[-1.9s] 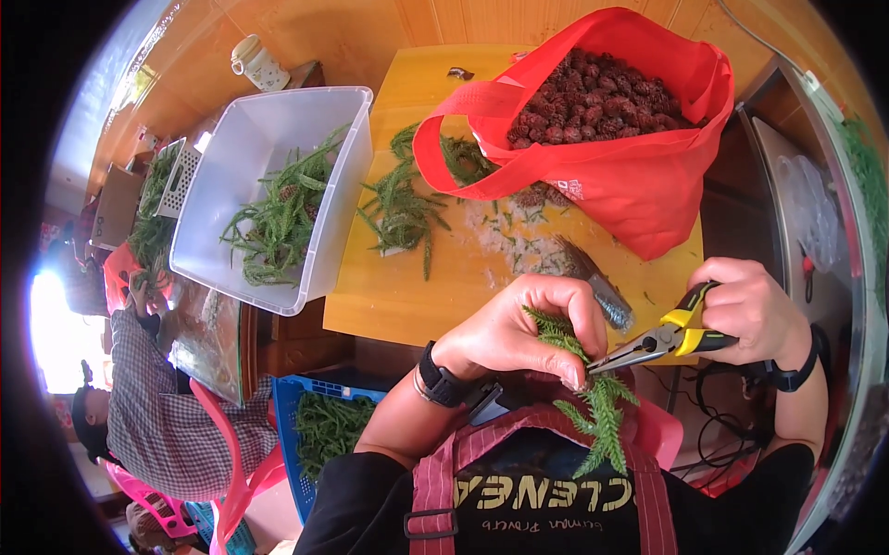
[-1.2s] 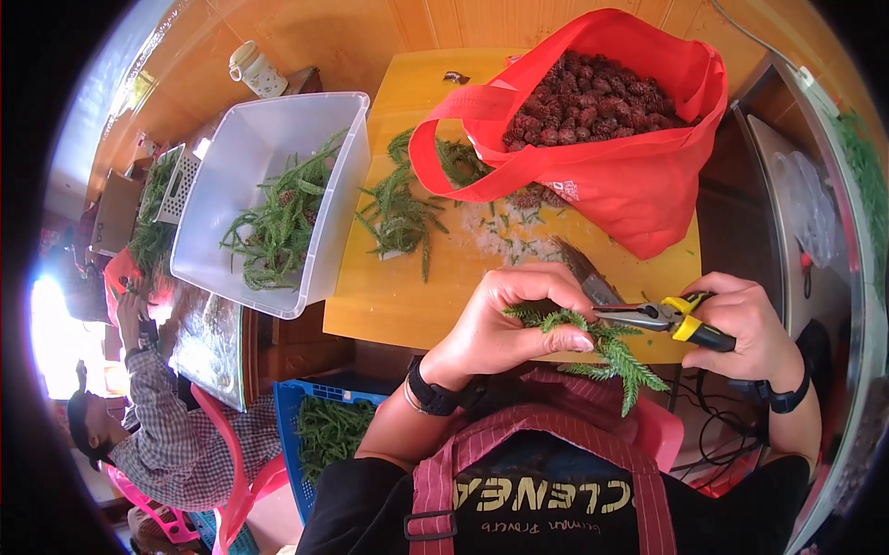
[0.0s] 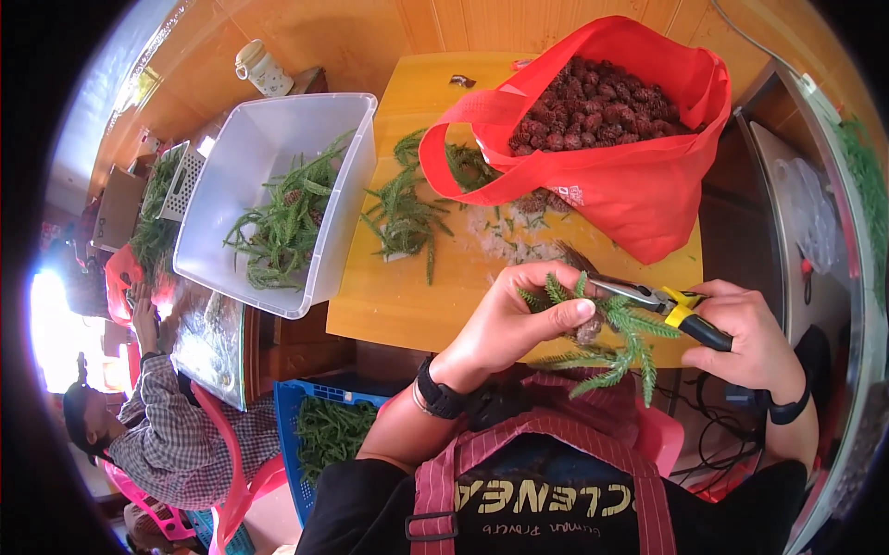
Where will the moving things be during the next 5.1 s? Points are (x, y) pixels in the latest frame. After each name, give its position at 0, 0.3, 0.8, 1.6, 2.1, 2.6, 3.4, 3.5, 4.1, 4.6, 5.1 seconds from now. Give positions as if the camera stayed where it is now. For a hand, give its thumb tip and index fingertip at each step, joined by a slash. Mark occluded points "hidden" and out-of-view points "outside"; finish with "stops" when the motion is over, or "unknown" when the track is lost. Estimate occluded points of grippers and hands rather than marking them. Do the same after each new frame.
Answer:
yellow and black needle-nose pliers: (670, 307) (678, 261) (653, 229) (618, 239) (583, 272) (660, 346) (633, 331) (632, 329) (619, 315) (650, 313) (685, 290)
green fir sprig with pine cone attached: (600, 322) (607, 293) (594, 280) (609, 322) (613, 333) (587, 283) (578, 266) (576, 265) (585, 267) (562, 268) (248, 168)
left hand: (586, 309)/(587, 299) (578, 299)/(591, 272) (574, 291)/(574, 254) (567, 293)/(591, 265) (591, 335)/(591, 307) (564, 293)/(557, 271) (554, 292)/(549, 275) (554, 294)/(550, 278) (556, 296)/(555, 283) (530, 282)/(529, 265) (237, 193)/(192, 174)
right hand: (685, 363)/(708, 339) (653, 344)/(683, 320) (598, 305)/(622, 265) (614, 324)/(601, 271) (609, 329)/(592, 300) (655, 388)/(666, 386) (634, 376)/(636, 380) (633, 373)/(635, 375) (612, 369)/(632, 341) (647, 370)/(654, 358) (690, 328)/(693, 322)

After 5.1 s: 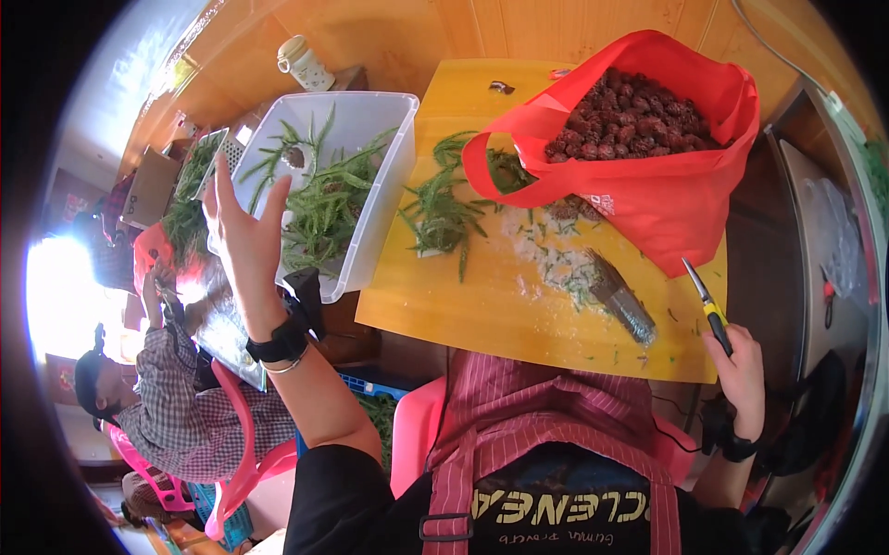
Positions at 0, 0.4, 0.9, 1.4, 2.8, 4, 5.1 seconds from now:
yellow and black needle-nose pliers: (708, 305) (700, 305) (687, 305) hidden (719, 311) stops
green fir sprig with pine cone attached: (293, 154) (338, 155) stops
small brown pine cone: hidden hidden hidden (556, 269) (609, 287) (611, 317) (610, 320)
thin metal wire: hidden hidden hidden hidden (628, 281) (633, 301) (652, 299)
left hand: (281, 177)/(238, 155) (523, 242)/(526, 215) (567, 219)/(575, 203) (548, 272)/(556, 255) (604, 306)/(606, 265) (589, 311)/(615, 305) (604, 324)/(622, 308)
right hand: (710, 343)/(714, 337) (700, 340)/(712, 333) (692, 355)/(703, 335) (636, 268)/(641, 266) (644, 290)/(659, 286) (648, 291)/(657, 284) (636, 318)/(635, 300)

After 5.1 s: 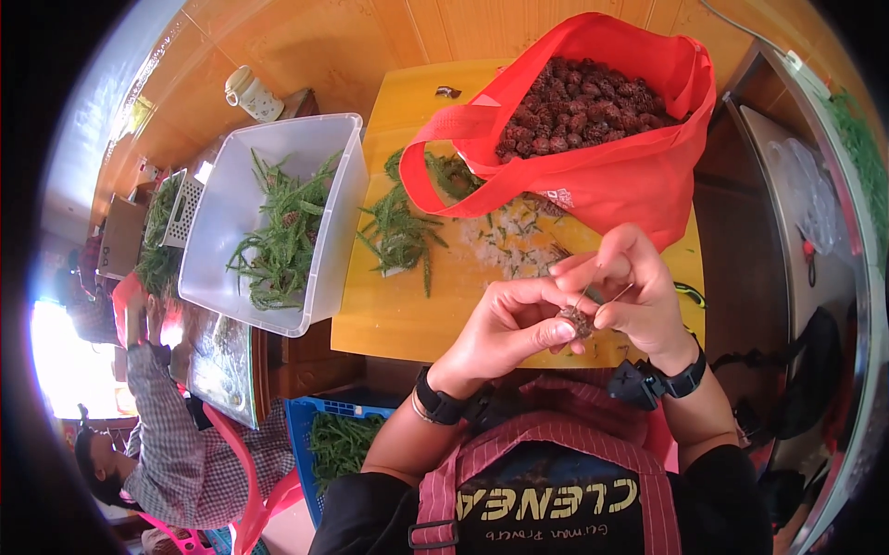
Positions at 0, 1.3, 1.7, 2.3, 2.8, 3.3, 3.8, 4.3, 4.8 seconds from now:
yellow and black needle-nose pliers: (688, 294) (688, 294) (688, 294) (666, 296) (658, 325) (638, 311) stops
small brown pine cone: (575, 322) (585, 327) (600, 308) (566, 296) (562, 290) (560, 290) (565, 280) stops
thin metal wire: (615, 296) (614, 313) (597, 294) (571, 267) (564, 262) (564, 267) hidden hidden hidden
left hand: (568, 327)/(587, 307) (594, 340)/(594, 315) (600, 327)/(596, 296) (556, 297)/(577, 273) (555, 297)/(559, 267) (554, 299)/(554, 270) (570, 297)/(560, 271) (563, 288)/(556, 266) (568, 288)/(562, 274)
right hand: (600, 318)/(598, 298) (598, 333)/(624, 328) (623, 312)/(627, 295) (682, 323)/(689, 309) (661, 361)/(664, 340) (645, 350)/(658, 334) (630, 347)/(663, 334) stops

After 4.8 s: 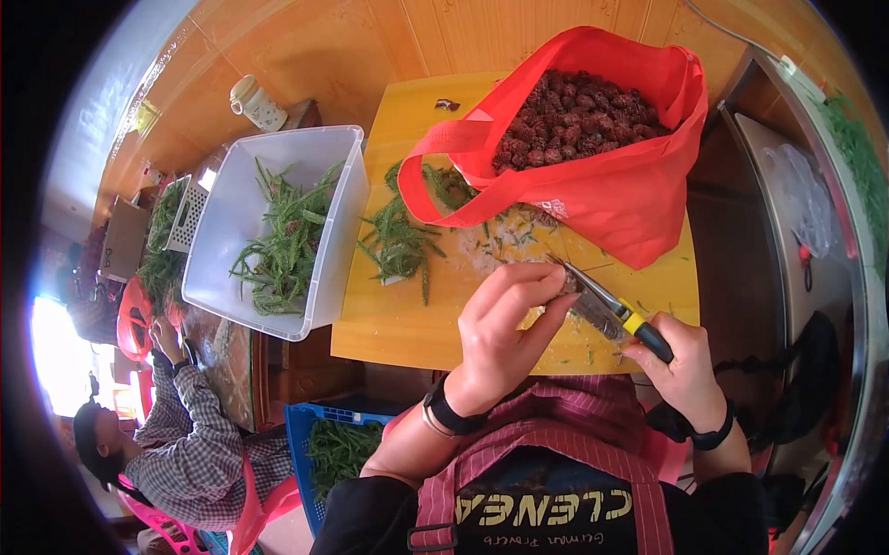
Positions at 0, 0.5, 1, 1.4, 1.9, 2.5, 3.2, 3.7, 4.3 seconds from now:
yellow and black needle-nose pliers: (628, 318) (666, 307) (648, 297) stops
small brown pine cone: (564, 283) (548, 273) (554, 292) (548, 304) (562, 314) (551, 311) (585, 309) (595, 324) (590, 348)
green fir sprig: (400, 246) (400, 246) (400, 246) (400, 246) (404, 242) (498, 295) (539, 288) (547, 289) (547, 288)
left hand: (562, 294)/(555, 281) (546, 285)/(534, 262) (547, 302)/(540, 280) (553, 318)/(549, 294) (390, 258)/(376, 245) (485, 285)/(487, 283) (529, 312)/(522, 273) (547, 320)/(520, 279) (538, 306)/(527, 274)
right hand: (622, 352)/(654, 345) (679, 342)/(677, 332) (668, 337)/(677, 321) (567, 306)/(552, 273) (566, 305)/(552, 308) (514, 329)/(543, 317) (552, 315)/(553, 300) (558, 324)/(566, 316) (553, 333)/(550, 310)

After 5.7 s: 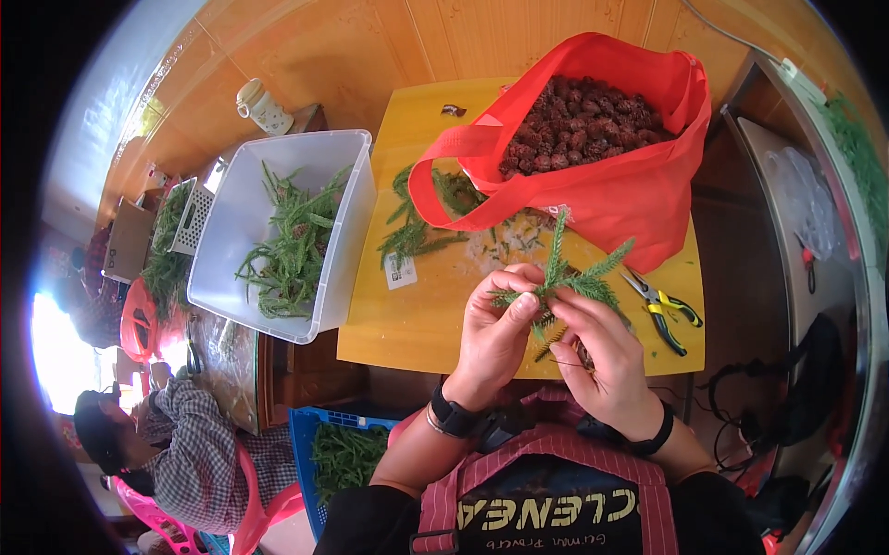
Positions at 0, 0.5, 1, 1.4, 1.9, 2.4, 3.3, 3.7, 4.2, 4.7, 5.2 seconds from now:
small brown pine cone: (586, 355) (599, 357) (595, 356) (606, 345) (597, 335) (591, 334) (570, 297) (567, 298) (570, 307) (561, 314) (585, 362)
thin metal wire: (567, 361) (582, 364) (578, 359) (590, 324) (578, 323) hidden hidden hidden hidden hidden hidden
green fir sprig: (553, 286) (551, 290) (551, 286) (558, 288) (558, 289) (557, 286) (562, 286) (563, 288) (565, 299) (554, 306) (568, 356)
left hand: (529, 302)/(523, 289) (542, 313)/(530, 292) (540, 303)/(534, 290) (540, 302)/(535, 289) (536, 300)/(535, 287) (538, 299)/(534, 288) (549, 301)/(541, 289) (549, 300)/(542, 287) (569, 333)/(543, 298) (555, 331)/(533, 300) (574, 384)/(564, 353)
right hand: (562, 342)/(555, 308) (571, 341)/(565, 308) (571, 341)/(564, 303) (592, 353)/(590, 330) (584, 344)/(586, 317) (589, 345)/(585, 317) (569, 313)/(581, 289) (571, 316)/(582, 301) (573, 323)/(588, 312) (595, 334)/(588, 315) (583, 363)/(576, 297)

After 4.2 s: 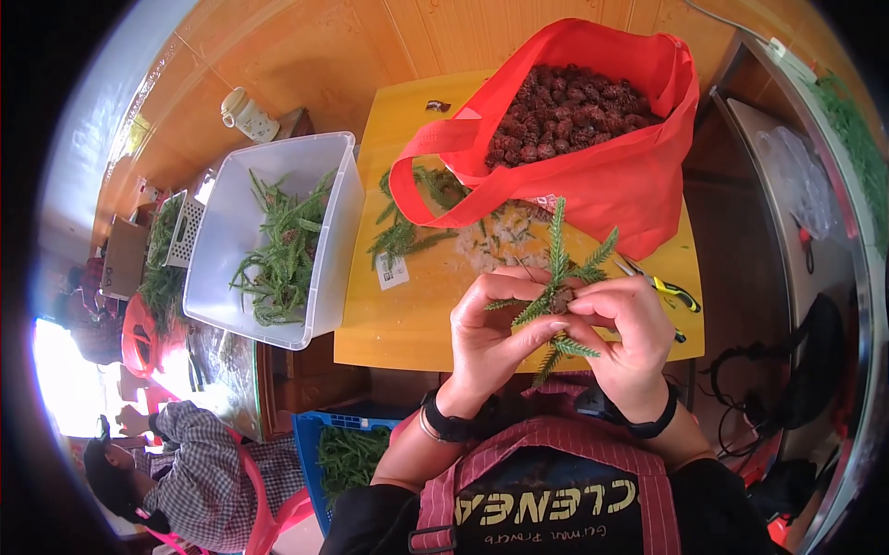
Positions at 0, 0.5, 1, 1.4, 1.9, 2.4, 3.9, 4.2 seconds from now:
small brown pine cone: (561, 300) (552, 308) (579, 355) (579, 351) (578, 348) hidden hidden (575, 332)
green fir sprig: (556, 291) (545, 299) (562, 350) (563, 342) (563, 341) (565, 340) (574, 340) (578, 320)
left hand: (562, 326)/(534, 292) (548, 325)/(523, 294) (569, 378)/(558, 347) (570, 372)/(556, 340) (571, 367)/(556, 335) (577, 349)/(565, 328) (583, 356)/(570, 327) (568, 337)/(555, 305)
right hand: (566, 316)/(580, 304) (588, 326)/(580, 308) (577, 356)/(567, 289) (576, 353)/(565, 311) (581, 338)/(587, 316) (589, 318)/(577, 290) (601, 327)/(601, 302) (672, 311)/(676, 279)

